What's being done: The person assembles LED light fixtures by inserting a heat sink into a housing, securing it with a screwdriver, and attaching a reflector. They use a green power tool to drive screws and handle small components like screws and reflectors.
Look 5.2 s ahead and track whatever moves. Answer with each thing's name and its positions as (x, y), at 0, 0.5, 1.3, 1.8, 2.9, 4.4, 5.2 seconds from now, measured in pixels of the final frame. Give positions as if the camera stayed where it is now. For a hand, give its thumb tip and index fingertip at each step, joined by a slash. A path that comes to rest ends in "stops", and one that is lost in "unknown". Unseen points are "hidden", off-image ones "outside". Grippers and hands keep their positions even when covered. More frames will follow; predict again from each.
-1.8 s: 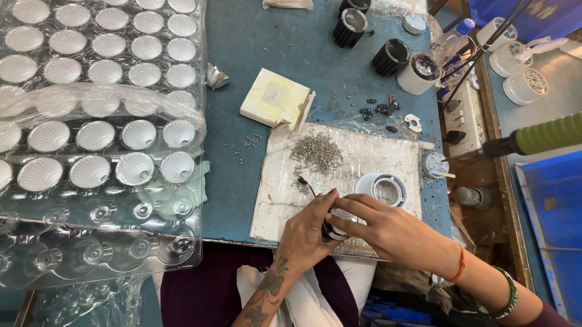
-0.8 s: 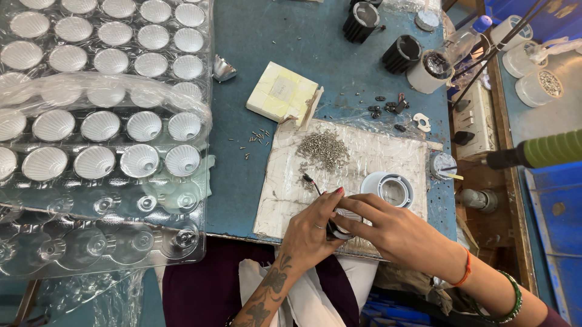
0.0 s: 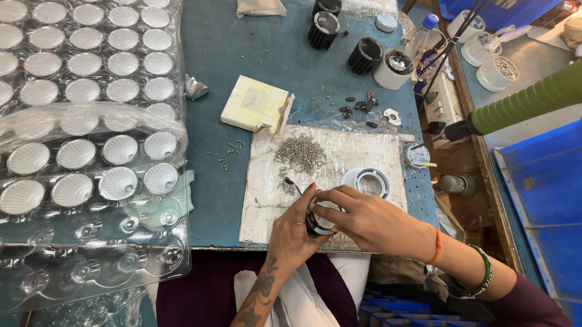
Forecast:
left hand: (333, 235)/(311, 186) (330, 233)/(311, 185) (328, 236)/(313, 191) (328, 235)/(312, 189) (331, 233)/(312, 184) (323, 227)/(305, 181) (329, 222)/(310, 182)
right hand: (338, 232)/(315, 208) (336, 231)/(313, 207) (341, 230)/(315, 212) (341, 229)/(315, 213) (329, 233)/(316, 203) (321, 226)/(324, 193) (330, 225)/(333, 193)

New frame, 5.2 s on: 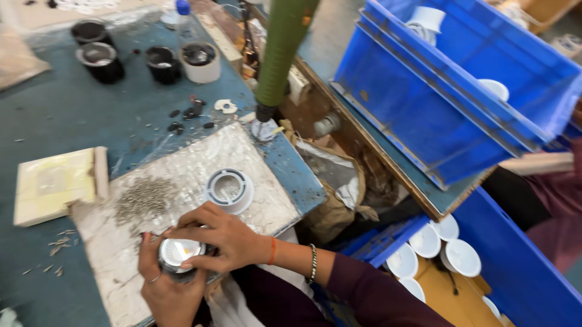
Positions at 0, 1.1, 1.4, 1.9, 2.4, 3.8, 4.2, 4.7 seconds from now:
black finned heat sink with LED and wire: (181, 261) (182, 260) (181, 260) (176, 259) (183, 261) (192, 265) (188, 267) (186, 264)
silver ribbed reflector cup: (181, 251) (183, 252) (182, 253) (172, 255) (175, 257) (176, 256) (176, 266) (178, 263)
left hand: (206, 256)/(149, 238) (203, 257)/(144, 237) (203, 261)/(142, 242) (197, 263)/(146, 239) (203, 269)/(148, 238) (217, 270)/(159, 245) (213, 269)/(155, 245) (212, 271)/(155, 247)
right hand: (185, 269)/(171, 237) (186, 273)/(174, 238) (186, 276)/(174, 238) (180, 276)/(162, 238) (182, 277)/(159, 246) (202, 263)/(155, 255) (206, 268)/(164, 273) (209, 265)/(161, 269)

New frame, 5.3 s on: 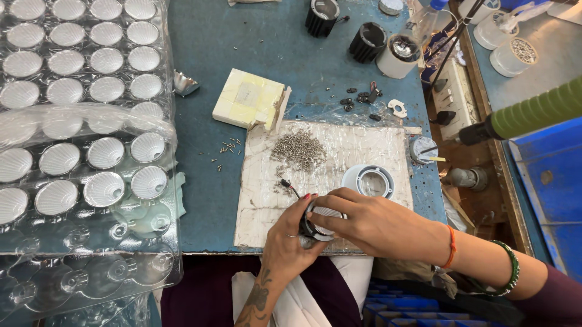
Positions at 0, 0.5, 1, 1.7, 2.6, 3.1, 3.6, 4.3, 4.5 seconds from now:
right hand: (337, 243)/(313, 217) (340, 236)/(312, 214) (337, 238)/(310, 215) (347, 234)/(307, 213) (338, 237)/(309, 212) (334, 240)/(307, 214) (336, 239)/(308, 214) (339, 234)/(309, 214) (332, 233)/(308, 211)

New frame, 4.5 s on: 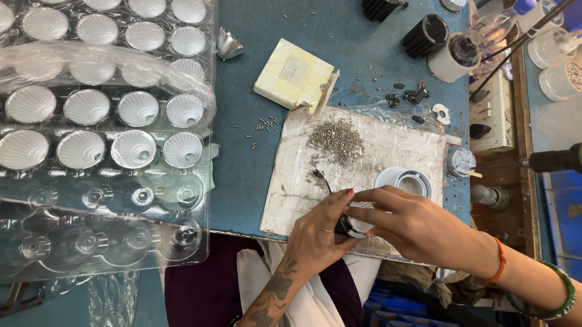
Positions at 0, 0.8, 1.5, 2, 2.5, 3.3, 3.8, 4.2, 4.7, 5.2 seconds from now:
black finned heat sink with LED and wire: (352, 223) (356, 225) (356, 227) (355, 226) (356, 227) (356, 221) (358, 223) (358, 223) (394, 184) (367, 200)
silver ribbed reflector cup: (362, 217) (365, 219) (366, 221) (366, 220) (367, 227) (403, 213) (395, 231) (388, 275) (403, 229) (392, 235)
left hand: (360, 241)/(349, 192) (361, 244)/(353, 199) (361, 242)/(353, 199) (365, 242)/(354, 198) (364, 245)/(357, 195) (354, 248)/(356, 189) (316, 200)/(322, 162) (309, 286)/(313, 244) (329, 213)/(332, 171) (318, 225)/(325, 172)
right hand: (371, 238)/(350, 210) (384, 240)/(352, 214) (393, 244)/(354, 217) (375, 242)/(355, 215) (373, 246)/(361, 210) (415, 212)/(412, 203) (389, 241)/(394, 213) (375, 278)/(374, 249) (384, 235)/(387, 211) (379, 253)/(366, 229)

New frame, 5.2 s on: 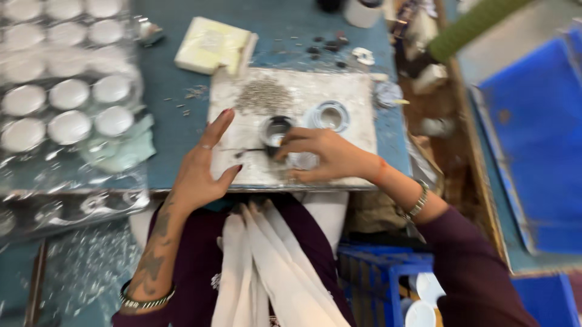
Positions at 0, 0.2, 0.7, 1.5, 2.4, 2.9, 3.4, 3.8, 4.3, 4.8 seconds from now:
black finned heat sink with LED and wire: (277, 134) (258, 140) (251, 139) (267, 154) (265, 158) (260, 149) (261, 155) (257, 161) (259, 164) (262, 164)
silver ribbed reflector cup: (303, 159) (289, 164) (299, 132) (281, 144) (261, 143) (264, 143) (261, 150) (254, 151) (256, 155) (260, 155)
left hand: (239, 168)/(227, 115) (262, 171)/(243, 116) (255, 162)/(247, 117) (272, 177)/(254, 130) (269, 177)/(252, 138) (268, 170)/(244, 112) (257, 165)/(268, 130) (250, 169)/(261, 133) (245, 168)/(263, 141) (253, 168)/(269, 142)
right hand: (294, 178)/(279, 159) (288, 184)/(266, 167) (287, 155)/(277, 120) (295, 160)/(267, 126) (276, 161)/(246, 143) (282, 155)/(250, 128) (265, 176)/(266, 129) (256, 180)/(260, 136) (259, 182)/(262, 139) (260, 180)/(264, 139)

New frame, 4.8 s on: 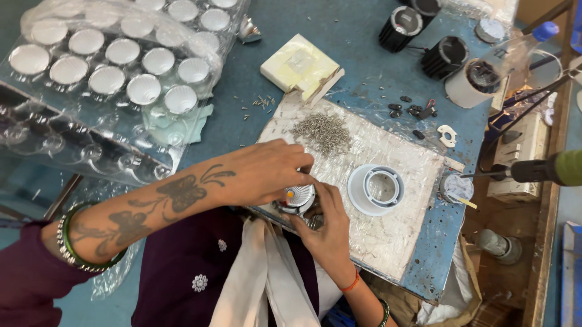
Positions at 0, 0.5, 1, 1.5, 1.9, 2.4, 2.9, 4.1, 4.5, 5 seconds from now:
black finned heat sink with LED and wire: (297, 200) (302, 198) (303, 199) (297, 198) (281, 191) (279, 191) (282, 196) (287, 193) stops
silver ribbed reflector cup: (298, 193) (302, 193) (302, 194) (297, 191) (283, 186) (285, 186) (289, 192) (289, 186) (288, 181) (292, 188)
left hand: (285, 203)/(312, 185) (290, 199)/(312, 183) (288, 195)/(304, 184) (285, 207)/(314, 176) (291, 223)/(284, 146) (288, 211)/(280, 163) (288, 217)/(279, 166) (287, 215)/(290, 166) (287, 212)/(289, 164) (290, 215)/(294, 166)
right hand: (288, 215)/(310, 178) (290, 213)/(313, 180) (291, 213)/(313, 176) (292, 217)/(314, 174) (283, 210)/(277, 168) (297, 207)/(279, 170) (299, 213)/(283, 178) (295, 206)/(285, 170) (289, 204)/(278, 168) (299, 211)/(285, 177)

